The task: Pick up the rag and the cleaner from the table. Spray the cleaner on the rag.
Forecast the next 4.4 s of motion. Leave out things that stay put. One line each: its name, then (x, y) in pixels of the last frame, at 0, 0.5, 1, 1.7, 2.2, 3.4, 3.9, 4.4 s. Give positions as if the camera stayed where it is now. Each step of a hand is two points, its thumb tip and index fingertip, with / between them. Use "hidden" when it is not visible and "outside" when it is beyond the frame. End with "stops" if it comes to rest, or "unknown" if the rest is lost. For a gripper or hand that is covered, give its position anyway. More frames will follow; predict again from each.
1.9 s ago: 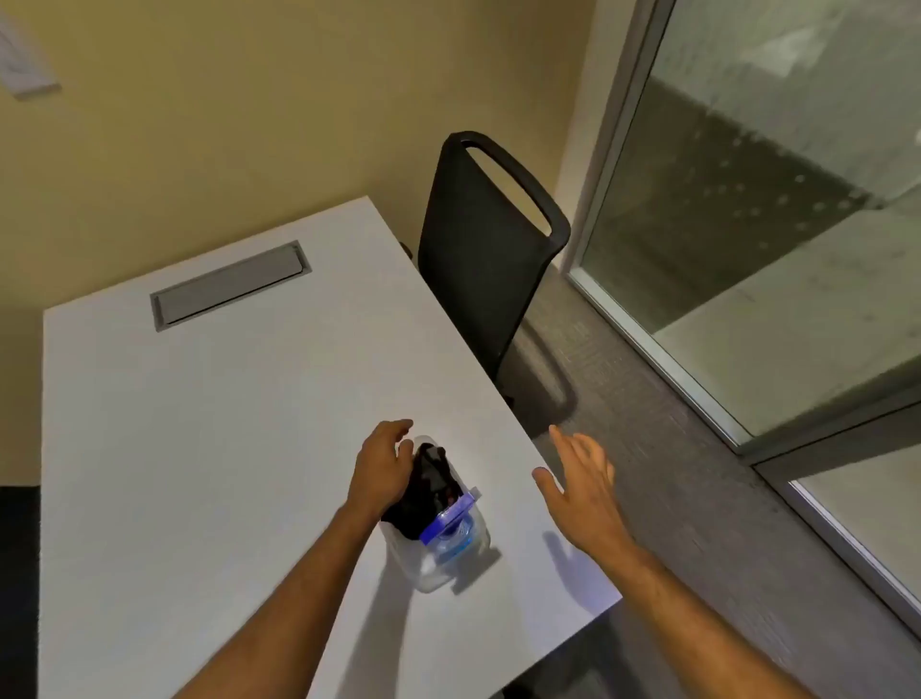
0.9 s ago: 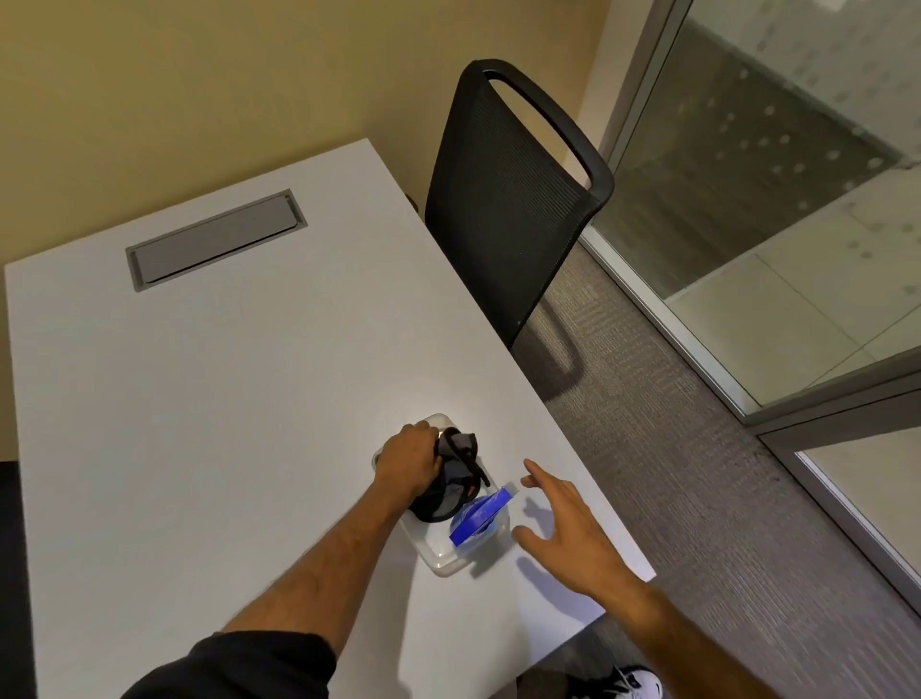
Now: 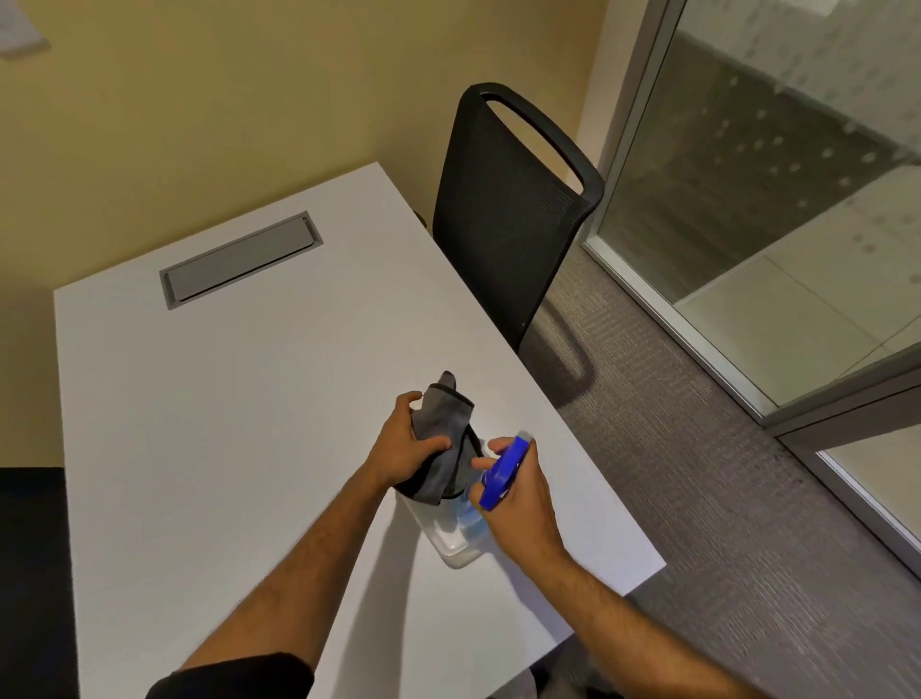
gray cleaning rag with black trim: (443, 441) (462, 448) (725, 444) outside outside outside outside outside
blue spray cleaner bottle: (489, 490) (620, 506) outside outside outside outside outside outside
left hand: (447, 441)/(424, 399) (458, 435)/(459, 413) (682, 400)/(664, 387) outside outside outside outside outside
right hand: (471, 491)/(493, 453) (595, 484)/(611, 434) outside outside outside outside outside outside

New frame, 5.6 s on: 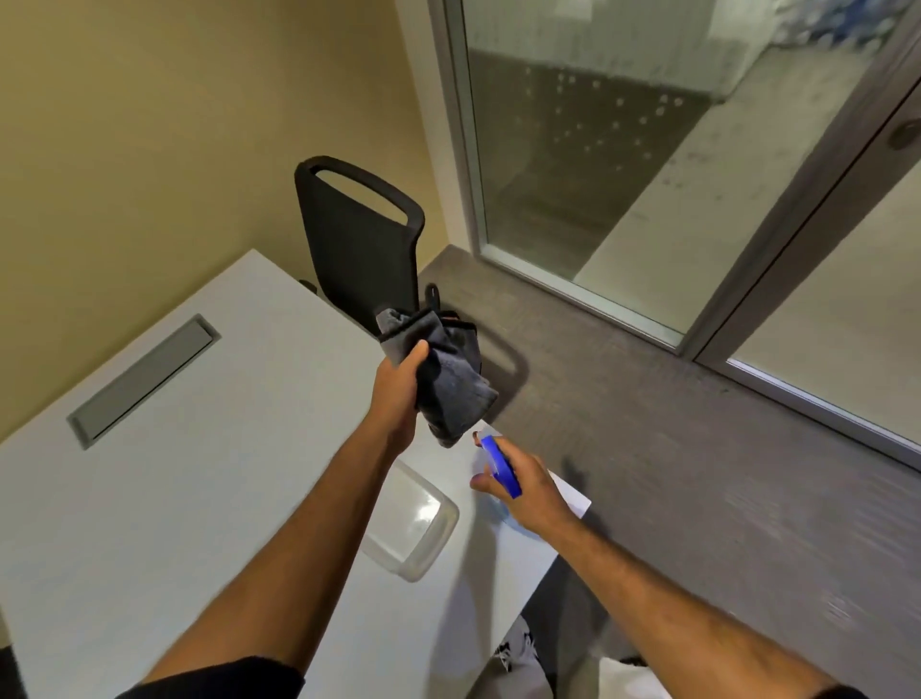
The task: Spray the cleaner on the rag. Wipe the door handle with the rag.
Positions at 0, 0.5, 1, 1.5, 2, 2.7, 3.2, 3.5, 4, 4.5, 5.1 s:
gray cleaning rag with black trim: (445, 375) (473, 360) (698, 291) outside outside outside outside outside outside outside outside
blue spray cleaner bottle: (504, 483) (510, 492) (604, 531) hidden hidden hidden hidden hidden hidden hidden hidden
left hand: (426, 340)/(426, 335) (456, 330)/(453, 320) (690, 255)/(678, 247) outside/(913, 208) outside outside outside outside outside outside outside
right hand: (468, 482)/(476, 449) (497, 522)/(497, 465) (751, 301)/(761, 285) outside outside outside outside outside outside outside outside

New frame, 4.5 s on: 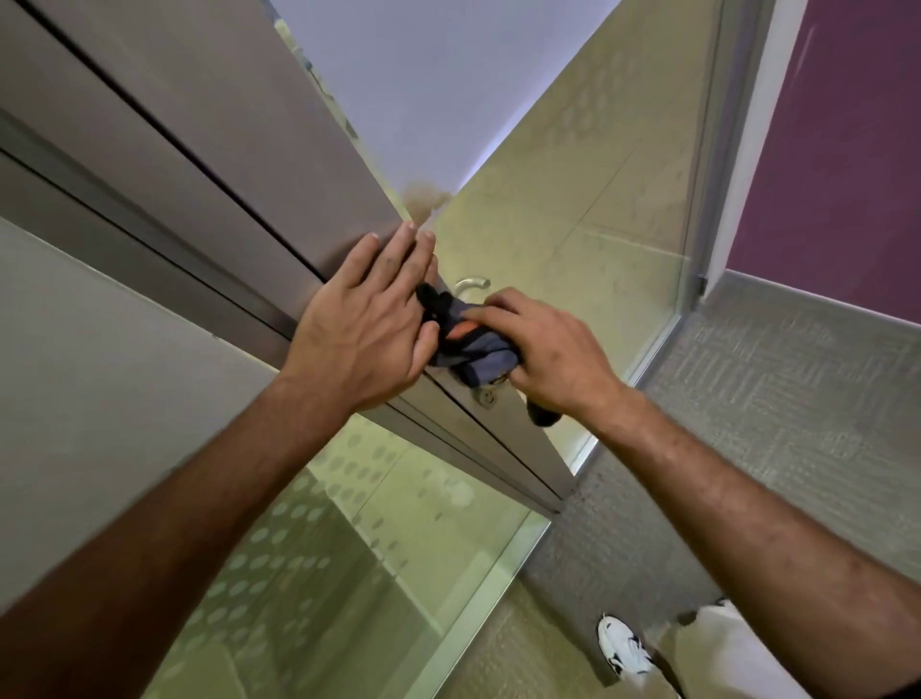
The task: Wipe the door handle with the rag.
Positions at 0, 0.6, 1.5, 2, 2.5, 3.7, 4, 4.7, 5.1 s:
gray cleaning rag with black trim: (478, 350) (504, 334) (519, 376) (530, 362) (533, 380) (504, 405) (578, 328) (516, 362) (506, 348)
left hand: (446, 312)/(429, 249) (449, 316)/(443, 244) (442, 311)/(438, 239) (445, 319)/(438, 243) (447, 318)/(441, 245) (452, 321)/(445, 257) stops
right hand: (491, 350)/(464, 308) (533, 356)/(507, 327) (496, 419)/(470, 393) (498, 402)/(479, 392) (535, 399)/(547, 345) (526, 426)/(498, 379) (587, 376)/(587, 317) (499, 412)/(475, 399) (516, 367)/(494, 342)

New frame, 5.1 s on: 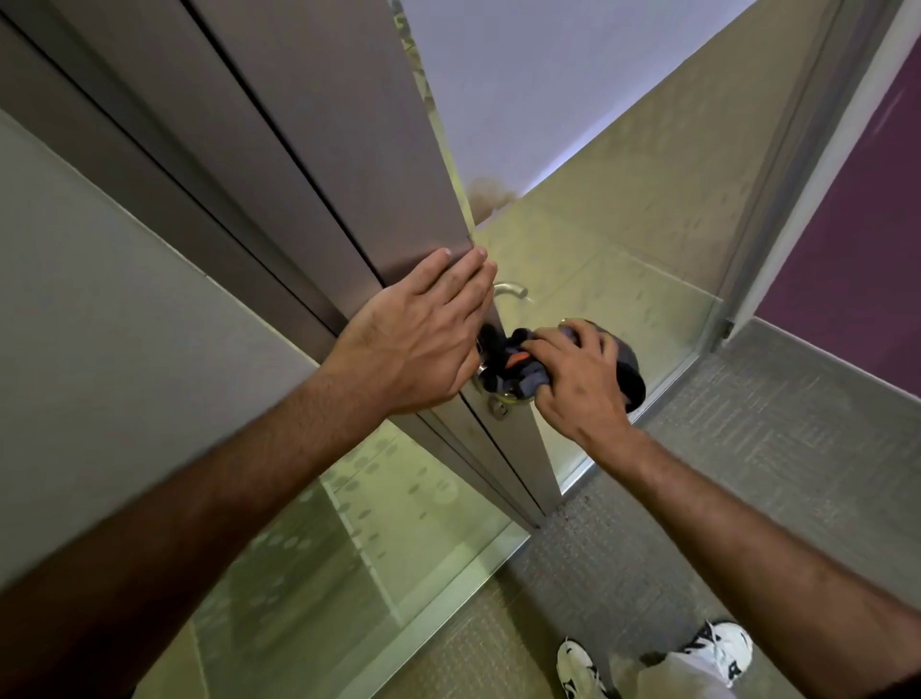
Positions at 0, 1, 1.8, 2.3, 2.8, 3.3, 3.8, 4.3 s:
gray cleaning rag with black trim: (535, 366) (533, 369) (520, 372) (517, 366) (550, 350) (550, 343) (502, 416) (507, 418)
right hand: (543, 388)/(523, 356) (495, 410)/(500, 372) (500, 417)/(502, 388) (488, 400)/(493, 386) (565, 328)/(564, 313) (551, 326)/(560, 310) (499, 438)/(508, 405) (513, 436)/(526, 401)

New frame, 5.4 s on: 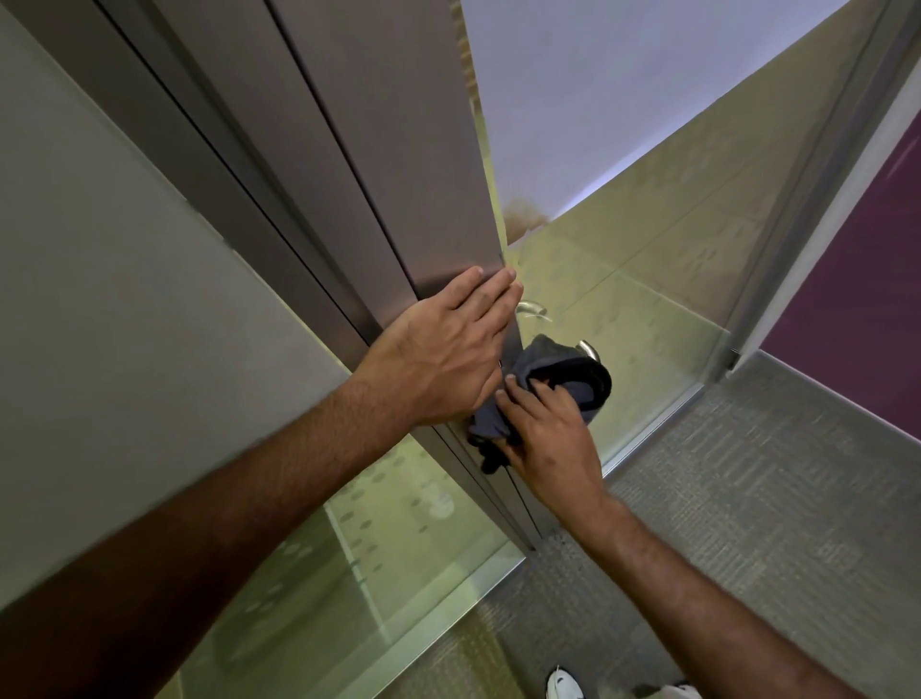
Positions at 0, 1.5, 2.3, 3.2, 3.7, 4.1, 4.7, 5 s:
gray cleaning rag with black trim: (541, 389) (516, 430) (533, 393) (503, 329) (527, 410) (585, 366) (606, 362) (553, 455)
left hand: (513, 356)/(518, 280) (514, 357)/(509, 286) (517, 357)/(524, 279) (491, 310)/(501, 226) (519, 329)/(532, 237) (516, 326)/(527, 241) stops
right hand: (506, 439)/(507, 394) (533, 443)/(534, 417) (507, 439)/(487, 393) (482, 367)/(505, 295) (530, 450)/(500, 422) (590, 352)/(573, 344) (603, 325)/(592, 336) (569, 429)/(565, 416)

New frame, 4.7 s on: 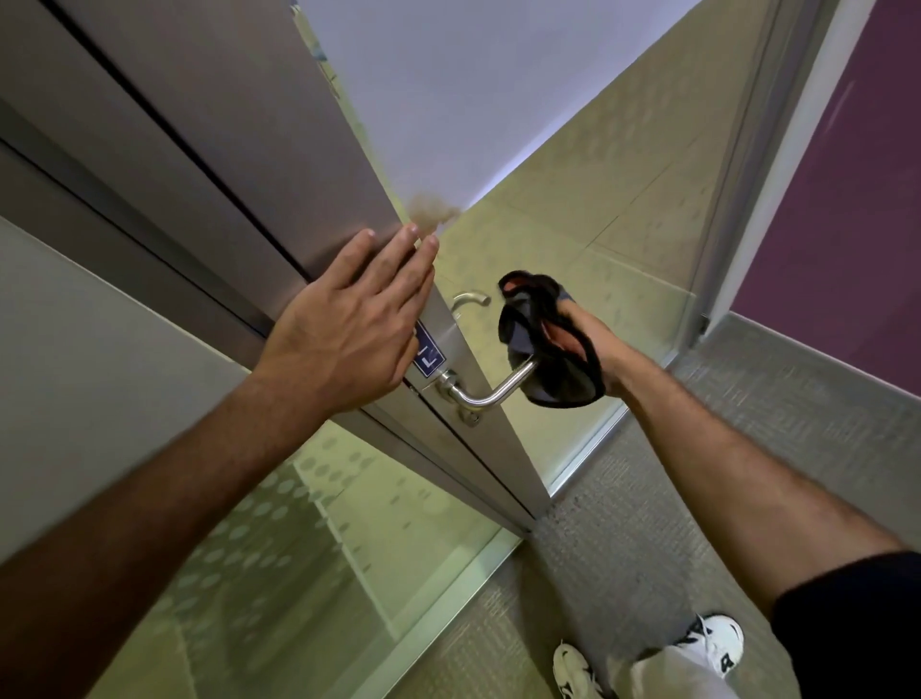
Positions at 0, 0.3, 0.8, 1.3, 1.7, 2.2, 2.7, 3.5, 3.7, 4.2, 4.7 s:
gray cleaning rag with black trim: (547, 343) (511, 439) (494, 467) (469, 384) (480, 387) (475, 403) (476, 435) (470, 456) (462, 492) (431, 448) (446, 450)
right hand: (540, 307)/(530, 319) (524, 413)/(520, 400) (496, 430)/(504, 430) (458, 415)/(451, 378) (460, 424)/(451, 416) (448, 388)/(470, 384) (462, 464)/(442, 446) (464, 493)/(450, 460) (478, 494)/(472, 442) (451, 466)/(459, 419) (466, 450)/(464, 421)

